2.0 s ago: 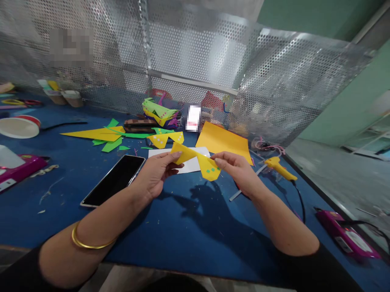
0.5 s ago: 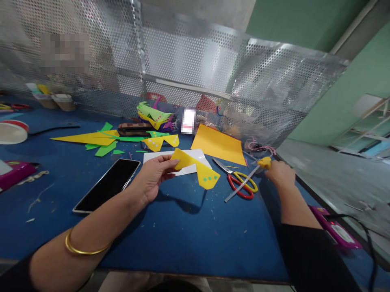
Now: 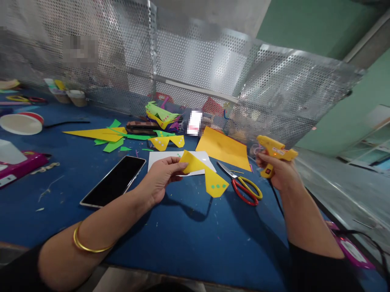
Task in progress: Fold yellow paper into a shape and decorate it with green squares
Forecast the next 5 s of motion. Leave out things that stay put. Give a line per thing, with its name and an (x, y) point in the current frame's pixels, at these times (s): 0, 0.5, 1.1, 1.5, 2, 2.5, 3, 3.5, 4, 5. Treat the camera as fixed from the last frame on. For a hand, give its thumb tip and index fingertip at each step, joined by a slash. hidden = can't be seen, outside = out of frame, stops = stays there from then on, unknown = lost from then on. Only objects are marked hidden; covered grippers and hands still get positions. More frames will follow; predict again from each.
yellow paper cutout with green squares: (205, 169) (215, 188) (218, 191) (209, 178) (196, 173) stops
yellow hot glue gun: (275, 151) (226, 168) (229, 168) (240, 174) (221, 185) stops
left hand: (191, 163)/(187, 162) (203, 179)/(197, 177) (202, 180)/(202, 172) (196, 168)/(193, 160) (197, 167)/(191, 155) stops
right hand: (256, 153)/(257, 154) (210, 179)/(215, 172) (210, 181)/(216, 176) (223, 179)/(223, 180) (209, 191)/(218, 197) (208, 190)/(217, 196) stops

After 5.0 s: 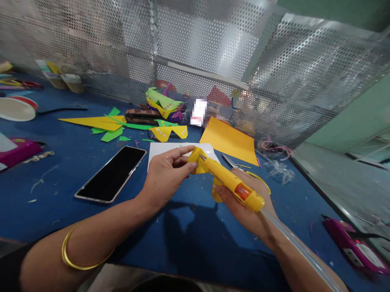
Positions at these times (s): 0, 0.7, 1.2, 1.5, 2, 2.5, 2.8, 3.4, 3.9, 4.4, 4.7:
yellow paper cutout with green squares: (200, 168) (200, 168) (200, 168) (200, 168) (200, 168) (201, 167) (211, 167) (203, 152) (196, 145) (188, 133) (178, 125)
yellow hot glue gun: (231, 182) (231, 182) (231, 182) (231, 182) (230, 183) (231, 181) (252, 173) (282, 156) (281, 164) (278, 163) (284, 168)
left hand: (202, 163)/(197, 147) (201, 163)/(197, 146) (201, 164)/(197, 147) (201, 163)/(197, 146) (200, 162)/(196, 146) (201, 162)/(195, 146) (199, 160)/(194, 146) (188, 146)/(181, 132) (181, 139)/(174, 129) (170, 131)/(162, 120) (157, 122)/(151, 113)
right hand: (215, 184)/(224, 193) (215, 185)/(221, 192) (215, 184)/(223, 193) (215, 183)/(223, 192) (215, 186)/(222, 193) (216, 185)/(225, 193) (229, 177)/(232, 180) (274, 162)/(274, 161) (281, 167)/(283, 171) (276, 155)/(275, 160) (218, 156)/(215, 158)

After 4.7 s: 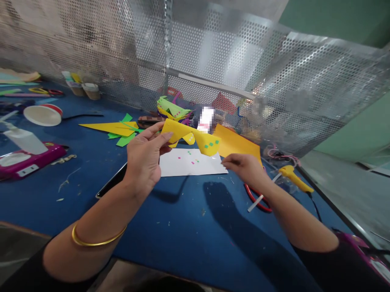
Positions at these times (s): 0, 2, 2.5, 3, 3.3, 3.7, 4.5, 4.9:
yellow paper cutout with green squares: (192, 134) (193, 135) (194, 136) (197, 140) (205, 151) (204, 160) (205, 158) (199, 154)
left hand: (174, 131)/(168, 122) (175, 135)/(170, 127) (178, 136)/(171, 127) (180, 137)/(174, 129) (192, 146)/(185, 134) (199, 158)/(194, 144) (202, 160)/(200, 157) (202, 156)/(199, 155)

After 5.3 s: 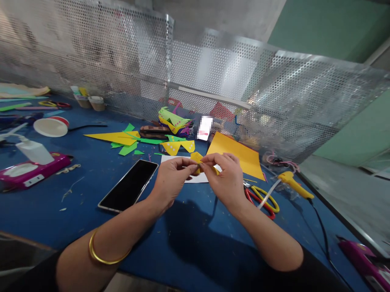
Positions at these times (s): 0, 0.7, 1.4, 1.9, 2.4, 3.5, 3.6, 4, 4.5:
yellow paper cutout with green squares: (198, 163) (201, 166) (202, 169) (200, 169) (200, 170) (202, 172) (202, 172) (205, 173) (205, 173)
left hand: (201, 165)/(199, 166) (202, 166)/(199, 166) (203, 165)/(196, 154) (202, 165)/(198, 156) stops

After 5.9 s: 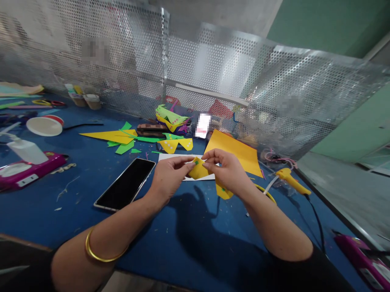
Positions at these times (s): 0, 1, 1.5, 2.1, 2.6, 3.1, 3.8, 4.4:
yellow paper cutout with green squares: (204, 172) (205, 173) (201, 167) (199, 168) (209, 174) (211, 176) stops
left hand: (199, 162)/(197, 158) (193, 154)/(192, 157) (198, 163)/(196, 162) (199, 166)/(198, 165) (201, 166)/(198, 166) (204, 168)/(199, 168) stops

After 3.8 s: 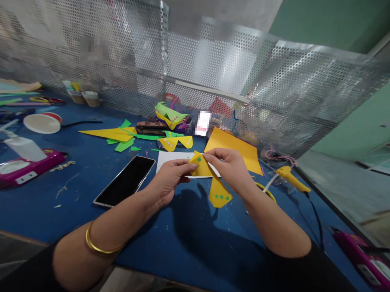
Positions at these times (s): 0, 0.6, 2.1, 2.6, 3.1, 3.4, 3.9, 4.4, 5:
yellow paper cutout with green squares: (211, 174) (211, 175) (207, 166) (207, 165) (203, 162) (196, 159) stops
yellow hot glue gun: (291, 178) (291, 178) (285, 173) (268, 172) (233, 171) (221, 176) stops
small green paper square: (199, 160) hidden (192, 153) (192, 152) (194, 152) stops
left hand: (202, 165)/(200, 165) (203, 167)/(199, 166) (194, 162)/(194, 160) (193, 162)/(194, 160) (198, 162)/(197, 162) (199, 162)/(198, 162) (200, 164)/(199, 162) stops
right hand: (204, 155)/(202, 161) (200, 157)/(201, 153) (289, 180)/(287, 181) unknown

